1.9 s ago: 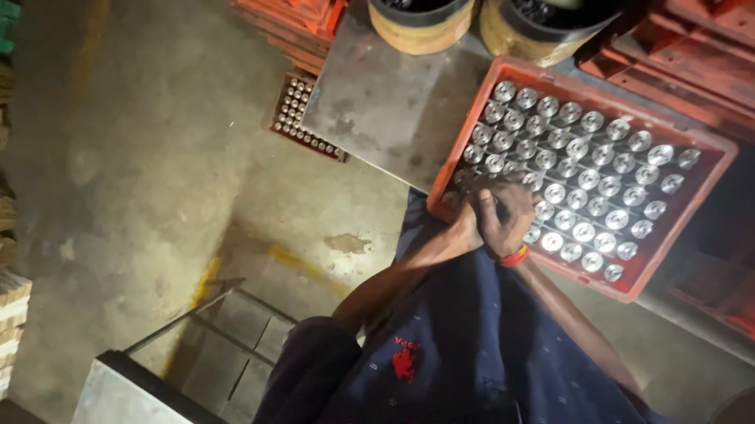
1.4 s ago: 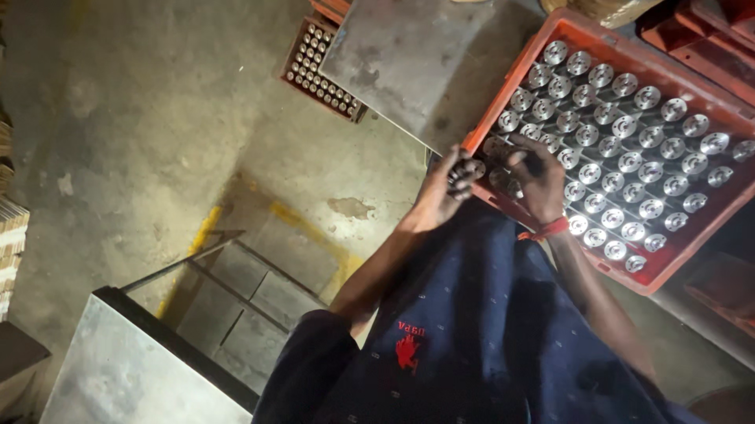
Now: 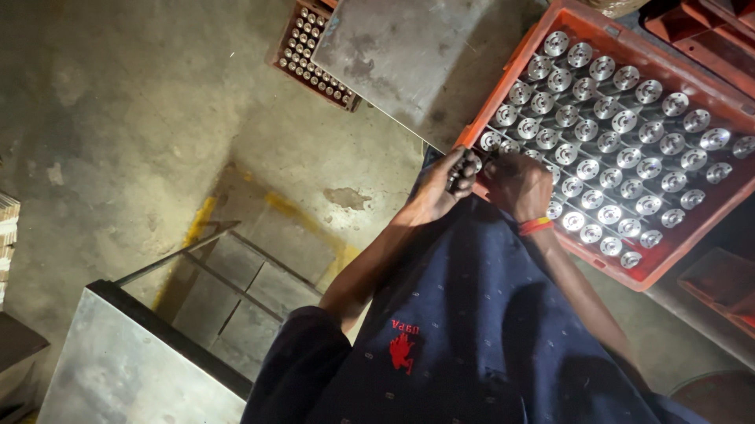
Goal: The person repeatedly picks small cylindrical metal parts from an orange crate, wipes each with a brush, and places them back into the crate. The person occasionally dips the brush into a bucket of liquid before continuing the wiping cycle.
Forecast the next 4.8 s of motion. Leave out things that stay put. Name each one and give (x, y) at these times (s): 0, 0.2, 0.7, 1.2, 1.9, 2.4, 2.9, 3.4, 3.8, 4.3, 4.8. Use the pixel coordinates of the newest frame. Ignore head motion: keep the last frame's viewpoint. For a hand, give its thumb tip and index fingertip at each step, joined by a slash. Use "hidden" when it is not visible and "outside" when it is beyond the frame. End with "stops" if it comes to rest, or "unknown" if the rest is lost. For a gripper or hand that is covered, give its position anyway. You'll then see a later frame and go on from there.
handful of small dark parts: (461, 172) (467, 176) (476, 181) (499, 192) (492, 189) (499, 190) (517, 199) (501, 188) (499, 190) (502, 189) (518, 202)
left hand: (459, 148)/(470, 158) (469, 150)/(482, 156) (478, 156)/(492, 161) (506, 177)/(517, 161) (505, 171)/(519, 164) (510, 168)/(526, 178) (527, 187)/(541, 181) (508, 170)/(524, 182) (512, 167)/(521, 174) (517, 167)/(527, 168) (539, 180)/(547, 191)
right hand: (492, 166)/(498, 163) (496, 171)/(506, 162) (523, 188)/(533, 181) (521, 185)/(522, 175) (529, 193)/(536, 184) (556, 211)/(564, 205) (556, 209)/(561, 199) (570, 229)/(583, 224) (566, 213)/(579, 206) (552, 212)/(556, 201) (589, 231)/(600, 226)

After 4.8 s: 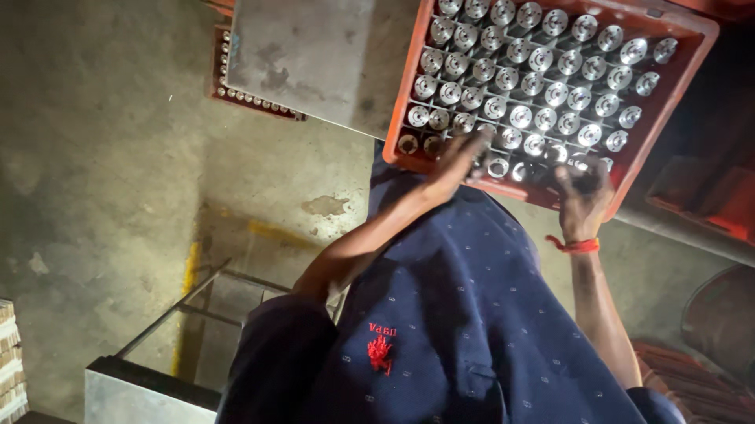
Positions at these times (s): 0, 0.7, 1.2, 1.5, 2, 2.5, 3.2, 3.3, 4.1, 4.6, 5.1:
handful of small dark parts: (478, 164) (509, 186) (474, 166) (489, 167) (478, 164) (472, 160) (408, 152) (396, 162) (431, 157) (420, 146) (456, 148)
left hand: (490, 137)/(503, 145) (524, 167)/(530, 148) (489, 142)/(491, 146) (505, 144)/(512, 146) (495, 133)/(497, 152) (485, 132)/(485, 141) (399, 137)/(411, 138) (386, 141)/(397, 143) (428, 127)/(432, 123) (422, 120)/(428, 129) (461, 137)/(465, 124)
right hand: (553, 172)/(562, 164) (531, 179)/(536, 160) (574, 189)/(572, 183) (574, 172)/(580, 166) (590, 189)/(602, 184) (595, 188)/(610, 182) (458, 120)/(463, 111) (443, 114)/(444, 106) (428, 157)/(434, 142) (471, 132)/(474, 126) (462, 148)/(462, 140)

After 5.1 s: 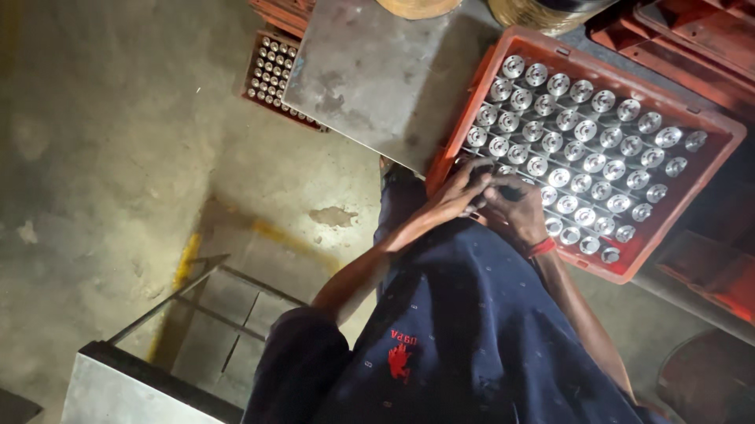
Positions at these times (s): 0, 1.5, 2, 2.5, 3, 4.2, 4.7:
left hand: (487, 179)/(491, 166) (492, 177)/(503, 172) (468, 160)/(503, 164) (491, 159)/(538, 179) (482, 157)/(513, 164) unknown
right hand: (488, 190)/(488, 182) (524, 181)/(529, 175) (543, 195)/(549, 192) (519, 210)/(524, 196) (552, 199)/(562, 197) (616, 207)/(622, 198) (618, 224)/(627, 214)

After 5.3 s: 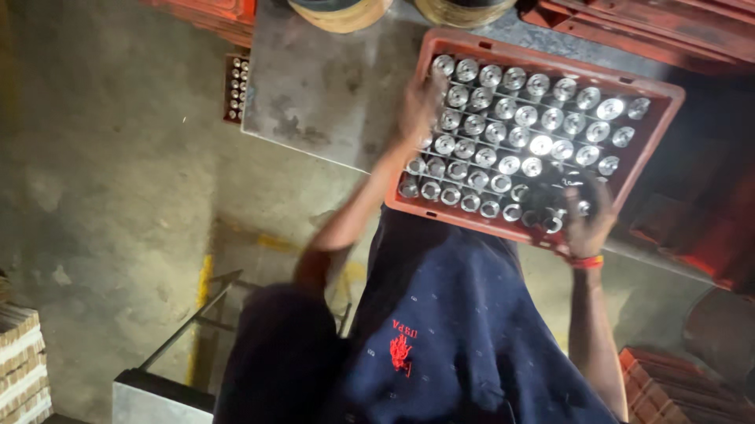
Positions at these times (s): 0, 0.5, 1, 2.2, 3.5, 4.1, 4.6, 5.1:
handful of small dark parts: (434, 106) (496, 198) (483, 190) (528, 203) (442, 185) (426, 170) (431, 173) (456, 173)
left hand: (449, 71)/(443, 91) (494, 179)/(503, 192) (488, 171)/(495, 170) (539, 188)/(544, 169) (443, 159)/(457, 163) (421, 152)/(431, 144) (427, 152)/(437, 159) (454, 157)/(460, 156)
right hand: (565, 190)/(579, 174) (547, 196)/(554, 187) (528, 180)/(533, 169) (546, 195)/(545, 185) (483, 163)/(487, 149) (452, 127)/(454, 114) (472, 133)/(475, 129) (457, 173)/(459, 161)

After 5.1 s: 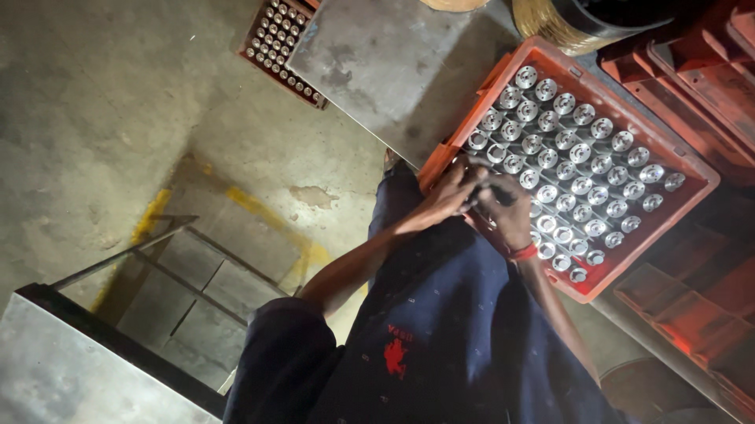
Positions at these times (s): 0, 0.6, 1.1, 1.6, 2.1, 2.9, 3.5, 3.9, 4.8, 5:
handful of small dark parts: (474, 188) (462, 191) (467, 181) (469, 193) (497, 190) (489, 198) (485, 205) (504, 197) (499, 198) (520, 213)
left hand: (479, 172)/(482, 174) (466, 168)/(473, 178) (471, 164)/(479, 165) (473, 172)/(480, 177) (504, 190)/(511, 182) (501, 191)/(513, 185) (493, 186)/(499, 190) (516, 198)/(516, 187) (514, 198)/(513, 190) (530, 213)/(530, 195)
right hand: (479, 188)/(483, 177) (525, 171)/(534, 163) (513, 161)/(522, 154) (531, 190)/(540, 184) (521, 193)/(527, 178) (543, 187)/(548, 181) (548, 194)/(558, 195) (533, 208)/(536, 195) (565, 196)/(574, 192) (541, 214)/(542, 206)

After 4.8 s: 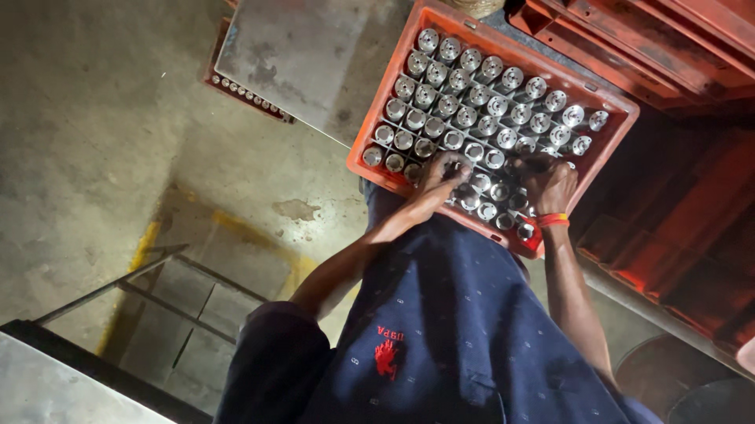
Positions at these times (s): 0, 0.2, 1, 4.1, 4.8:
handful of small dark parts: (455, 174) (477, 185) (462, 189) hidden hidden
handful of small dark parts: hidden hidden hidden outside (470, 206)
left hand: (470, 172)/(468, 164) (486, 183)/(484, 166) (474, 181)/(475, 181) outside (481, 182)/(486, 195)
right hand: (519, 161)/(527, 157) (499, 184)/(499, 176) (536, 177)/(542, 171) (559, 188)/(577, 183) (499, 203)/(505, 199)

